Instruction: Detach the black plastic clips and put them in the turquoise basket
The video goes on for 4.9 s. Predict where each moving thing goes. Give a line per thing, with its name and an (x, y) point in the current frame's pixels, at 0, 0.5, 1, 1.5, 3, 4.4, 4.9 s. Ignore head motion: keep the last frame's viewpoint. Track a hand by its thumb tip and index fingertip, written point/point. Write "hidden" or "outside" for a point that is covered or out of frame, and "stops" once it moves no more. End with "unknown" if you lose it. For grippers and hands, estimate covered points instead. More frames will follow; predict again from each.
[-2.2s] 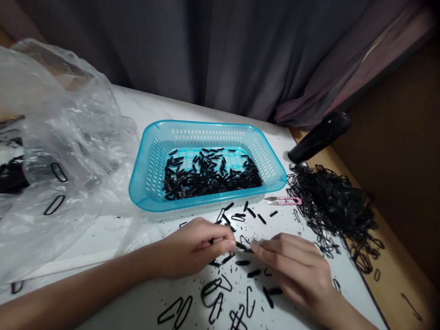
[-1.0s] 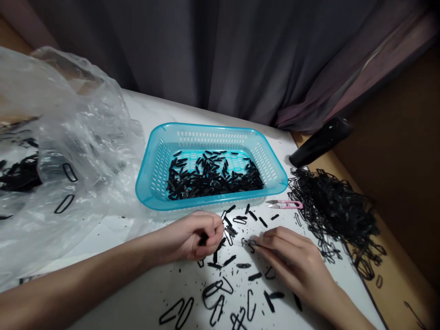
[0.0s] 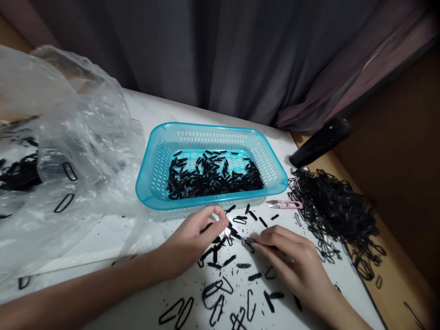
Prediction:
black plastic clip: (234, 234) (238, 238) (238, 246) (241, 241) (237, 241) (240, 240) (240, 238)
left hand: (228, 219)/(222, 229) (234, 243)/(229, 252) (233, 245)/(223, 264) (232, 240)/(233, 259) stops
right hand: (261, 246)/(251, 245) (265, 250)/(254, 247) (265, 252)/(255, 249) (262, 255)/(252, 248) (263, 254)/(252, 254) stops

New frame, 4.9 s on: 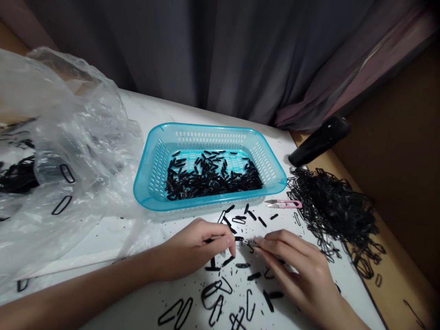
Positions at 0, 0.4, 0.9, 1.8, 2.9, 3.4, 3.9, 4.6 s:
black tweezers: (265, 247) (264, 248) (264, 248) (267, 254) (268, 251) (271, 251) (278, 243) (272, 233)
black plastic clip: (239, 238) (237, 240) (235, 241) (237, 248) (238, 241) (238, 241) (238, 242) hidden
left hand: (230, 239)/(233, 260) (230, 240)/(234, 258) (230, 240)/(230, 261) (226, 245)/(223, 263) (228, 244)/(231, 261) (227, 245)/(223, 263) (227, 241)/(227, 262) (211, 187)/(211, 165)
right hand: (265, 253)/(254, 247) (264, 251)/(253, 248) (262, 253)/(250, 250) (257, 256)/(247, 254) (263, 254)/(251, 250) (255, 253)/(253, 256) (265, 244)/(261, 240) (265, 234)/(259, 231)

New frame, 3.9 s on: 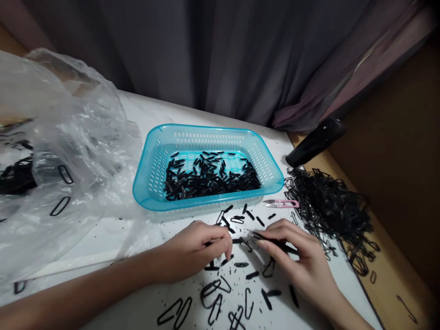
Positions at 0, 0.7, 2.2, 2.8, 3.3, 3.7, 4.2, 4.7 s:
black tweezers: (275, 242) (269, 233) (265, 237) (259, 241) (259, 242) (263, 246) (260, 247) (265, 245)
black plastic clip: hidden hidden (233, 226) (236, 229) (236, 230) (236, 233) (238, 236) (239, 236)
left hand: (225, 241)/(226, 261) (209, 188)/(209, 166) (227, 227)/(230, 228) (232, 231)/(226, 241) (233, 234)/(226, 243) (234, 238)/(228, 245) (235, 243)/(226, 250) (235, 240)/(229, 249)
right hand: (263, 243)/(259, 239) (262, 233)/(257, 230) (262, 238)/(252, 235) (258, 244)/(248, 241) (258, 247)/(248, 243) (256, 249)/(247, 245) (247, 249)/(250, 253) (262, 248)/(252, 239)

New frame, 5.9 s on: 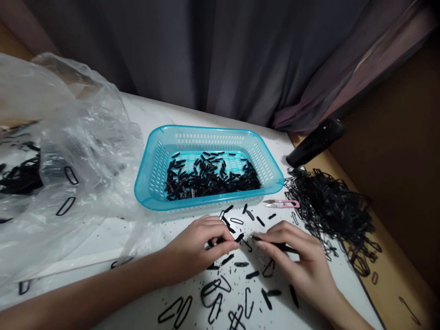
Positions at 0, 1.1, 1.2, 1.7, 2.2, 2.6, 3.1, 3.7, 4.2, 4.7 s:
black tweezers: (274, 244) (268, 250) (268, 249) (268, 239) (260, 248) (257, 248) (258, 247) (266, 251) (262, 248) (261, 247)
black plastic clip: (239, 238) (239, 239) (238, 238) (239, 245) (239, 242) (239, 243) (237, 247) (238, 243) stops
left hand: (237, 244)/(229, 253) (239, 249)/(232, 257) (238, 247)/(231, 256) (238, 256)/(233, 264) (237, 250)/(228, 261) (239, 253)/(231, 263) (239, 254)/(231, 266) (237, 247)/(228, 259) (235, 248)/(227, 258) (231, 243)/(227, 255)
right hand: (262, 247)/(254, 242) (254, 252)/(249, 252) (255, 251)/(249, 248) (261, 241)/(254, 241) (264, 257)/(253, 247) (263, 256)/(251, 249) (263, 256)/(249, 251) (264, 256)/(254, 248) (262, 255)/(252, 251) (262, 252)/(252, 250)

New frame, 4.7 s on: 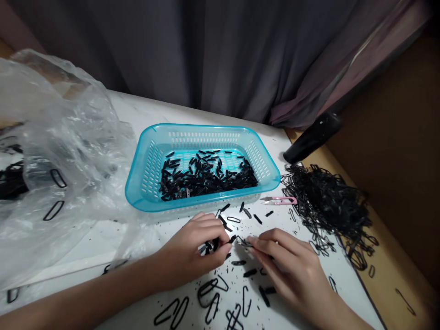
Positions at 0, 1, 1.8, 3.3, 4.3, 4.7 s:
black tweezers: (257, 246) (257, 247) (256, 247) (269, 243) (262, 252) (266, 253)
left hand: (227, 242)/(223, 255) (228, 246)/(223, 255) (226, 242)/(220, 253) (231, 245)/(223, 256) (236, 252)/(226, 260) (235, 253)/(226, 261)
right hand: (258, 251)/(248, 249) (258, 252)/(246, 252) (256, 252)/(245, 249) (262, 246)/(252, 241) (257, 256)/(246, 252) (249, 254)/(247, 257)

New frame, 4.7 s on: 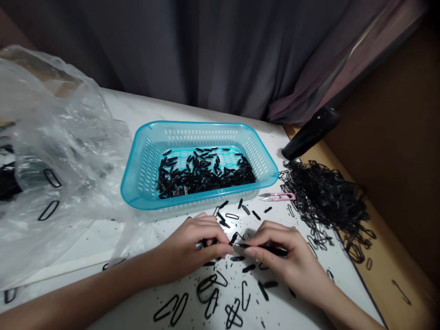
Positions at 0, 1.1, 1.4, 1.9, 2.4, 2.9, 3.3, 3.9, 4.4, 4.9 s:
black tweezers: (264, 248) (270, 236) (270, 234) (248, 234) (251, 234) (264, 233) (259, 241) (255, 240) (253, 241) (262, 243)
black plastic clip: hidden hidden (224, 224) (224, 224) (226, 229) (228, 226) (231, 229) (231, 231) (230, 231) (233, 235)
left hand: (233, 249)/(225, 257) (227, 234)/(226, 249) (198, 184)/(217, 193) (219, 214)/(224, 220) (220, 222)/(226, 216) (224, 228)/(227, 233) (229, 230)/(227, 239) (229, 235)/(227, 242) (229, 236)/(226, 243) (233, 239)/(230, 244)
right hand: (247, 250)/(245, 253) (260, 240)/(254, 234) (260, 237)/(254, 232) (246, 235)/(238, 231) (250, 235)/(241, 236) (257, 235)/(248, 231) (253, 242)/(242, 240) (253, 243)/(242, 242) (253, 245)/(242, 243) (250, 244)/(245, 249)

